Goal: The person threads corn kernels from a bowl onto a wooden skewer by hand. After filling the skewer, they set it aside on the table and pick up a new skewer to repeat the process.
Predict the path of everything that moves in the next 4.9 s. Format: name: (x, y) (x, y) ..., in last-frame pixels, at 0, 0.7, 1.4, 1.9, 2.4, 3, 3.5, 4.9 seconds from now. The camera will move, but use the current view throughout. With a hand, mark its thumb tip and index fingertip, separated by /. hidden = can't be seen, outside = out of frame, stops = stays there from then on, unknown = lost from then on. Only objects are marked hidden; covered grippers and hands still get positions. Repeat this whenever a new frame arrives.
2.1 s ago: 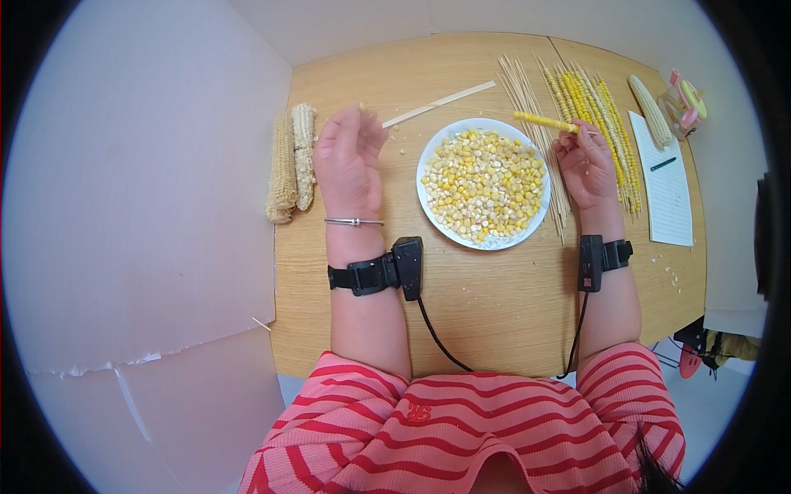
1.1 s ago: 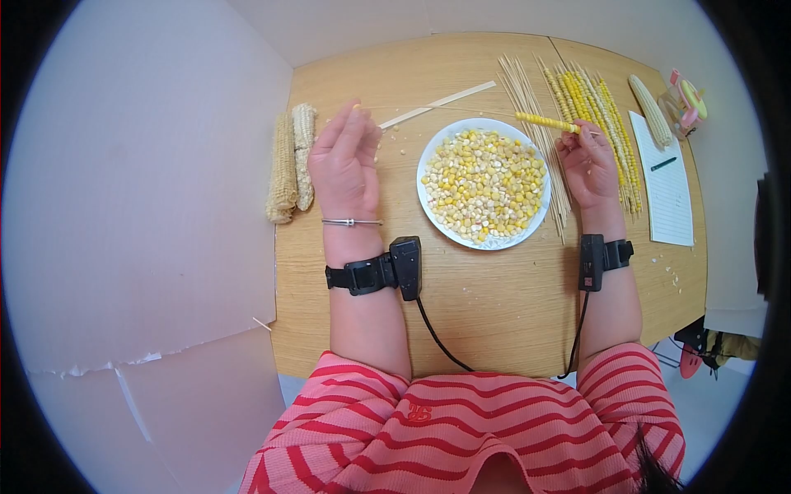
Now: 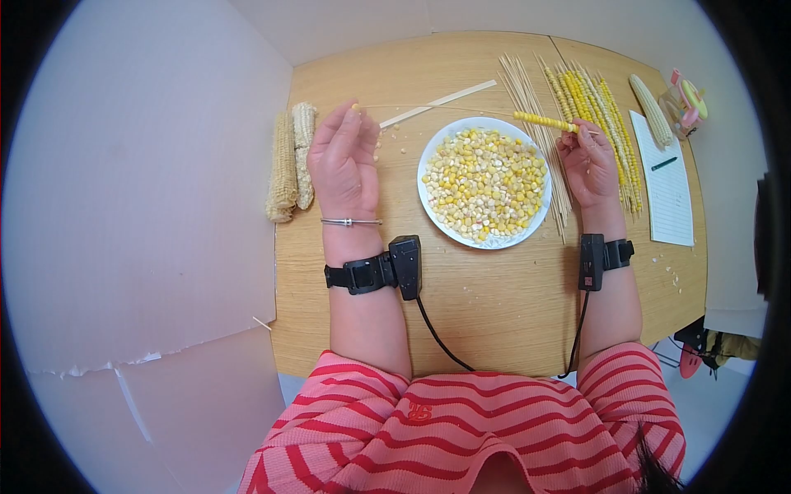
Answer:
wooden skewer with corn kernels: (517, 115) (516, 115) (522, 117) (505, 124) (496, 132) (512, 108) (513, 107) (508, 115)
corn kernel: (356, 106) (358, 109) (368, 114) (433, 117) (492, 130) hidden hidden hidden
left hand: (351, 114)/(350, 103) (355, 116)/(352, 105) (363, 121)/(362, 110) (428, 125)/(429, 110) (493, 139)/(491, 122) (469, 170)/(464, 161) (428, 126)/(424, 116) (360, 119)/(351, 113)
right hand: (584, 130)/(576, 122) (583, 130)/(576, 122) (586, 129)/(578, 121) (576, 138)/(565, 127) (572, 142)/(560, 130) (584, 132)/(572, 119) stops

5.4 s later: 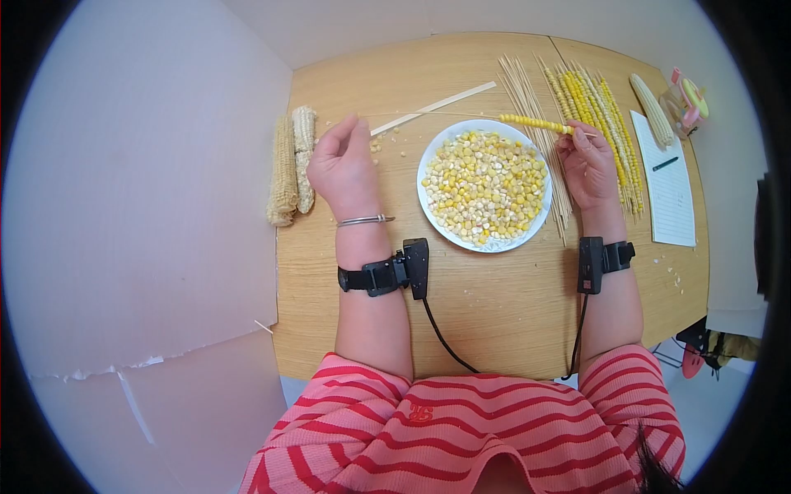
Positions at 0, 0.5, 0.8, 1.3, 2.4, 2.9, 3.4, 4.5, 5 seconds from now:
corn kernel: (357, 117) (361, 112) (367, 110) (485, 116) hidden hidden hidden hidden hidden
left hand: (362, 124)/(352, 117) (366, 122)/(354, 113) (371, 122)/(359, 110) (477, 136)/(477, 115) (458, 164)/(459, 153) (459, 165)/(456, 158) (369, 122)/(363, 115) (361, 124)/(352, 119) (366, 126)/(354, 119)

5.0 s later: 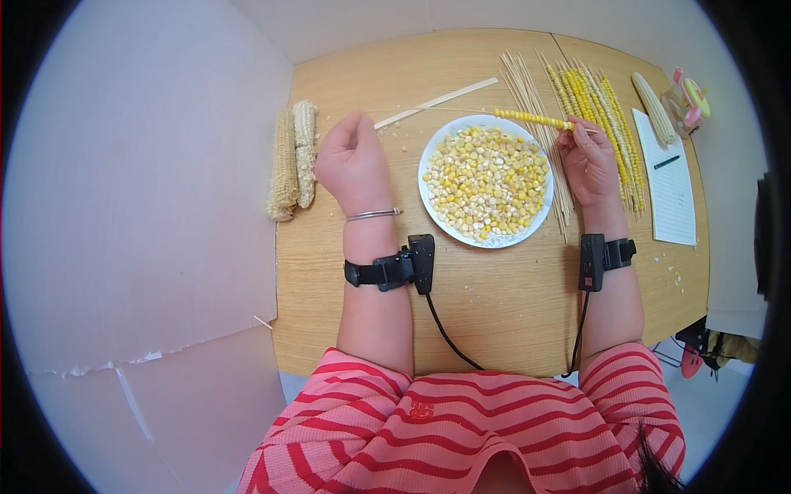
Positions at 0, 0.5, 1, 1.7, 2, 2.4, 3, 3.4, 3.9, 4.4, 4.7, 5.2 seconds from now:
corn kernel: (361, 112) (368, 108) (449, 103) hidden hidden hidden hidden hidden hidden hidden hidden hidden
left hand: (367, 120)/(355, 113) (374, 118)/(363, 110) (448, 120)/(443, 105) (436, 140)/(433, 131) (458, 160)/(453, 149) (461, 161)/(456, 155) (423, 124)/(421, 120) (367, 118)/(359, 114) (362, 118)/(352, 115) (360, 119)/(350, 115) (361, 121)/(355, 116) (367, 118)/(360, 114)

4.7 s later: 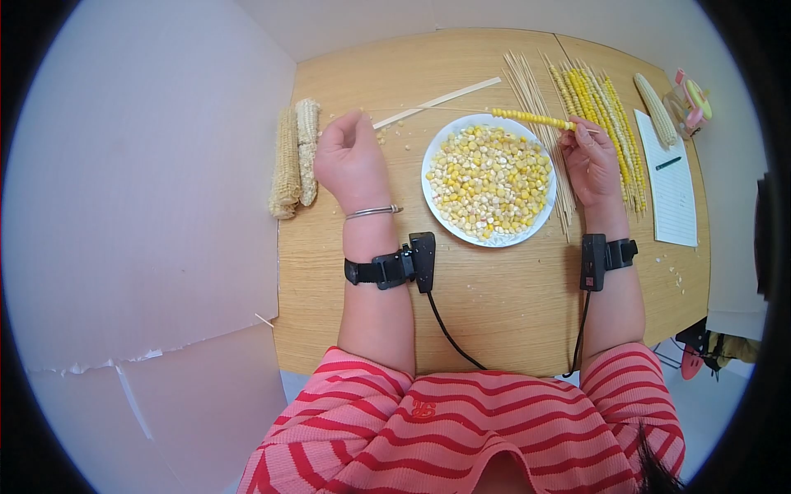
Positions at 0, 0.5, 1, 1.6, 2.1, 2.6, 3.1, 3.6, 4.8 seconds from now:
corn kernel: (362, 110) (367, 108) (416, 105) (488, 110) hidden hidden hidden hidden hidden
left hand: (365, 119)/(359, 114) (371, 116)/(364, 112) (413, 115)/(404, 106) (479, 133)/(480, 122) (467, 150)/(467, 139) (454, 133)/(451, 129) (371, 115)/(364, 110) (363, 114)/(356, 109) (359, 119)/(357, 119)

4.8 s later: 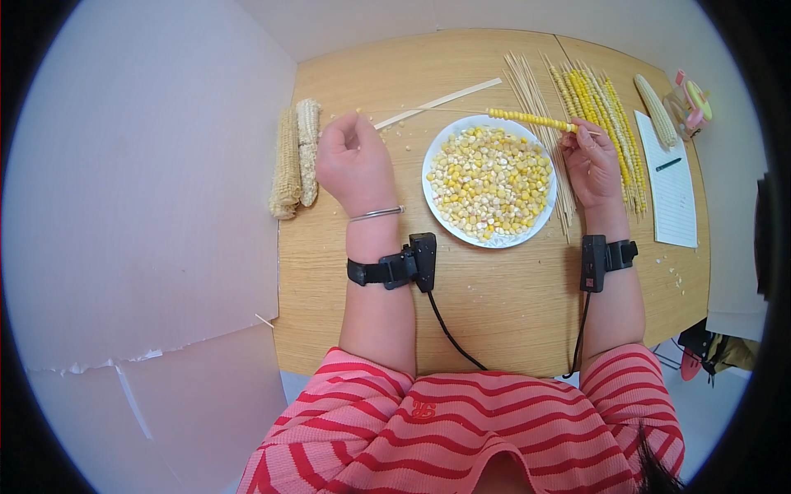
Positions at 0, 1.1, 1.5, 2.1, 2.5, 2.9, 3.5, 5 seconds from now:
corn kernel: (357, 111) (366, 108) (425, 101) (483, 108) hidden hidden hidden hidden
left hand: (360, 120)/(358, 119) (371, 117)/(365, 114) (425, 116)/(421, 108) (480, 130)/(478, 116) (435, 135)/(432, 130) (443, 163)/(442, 159) (429, 138)/(427, 136) (362, 120)/(353, 117)

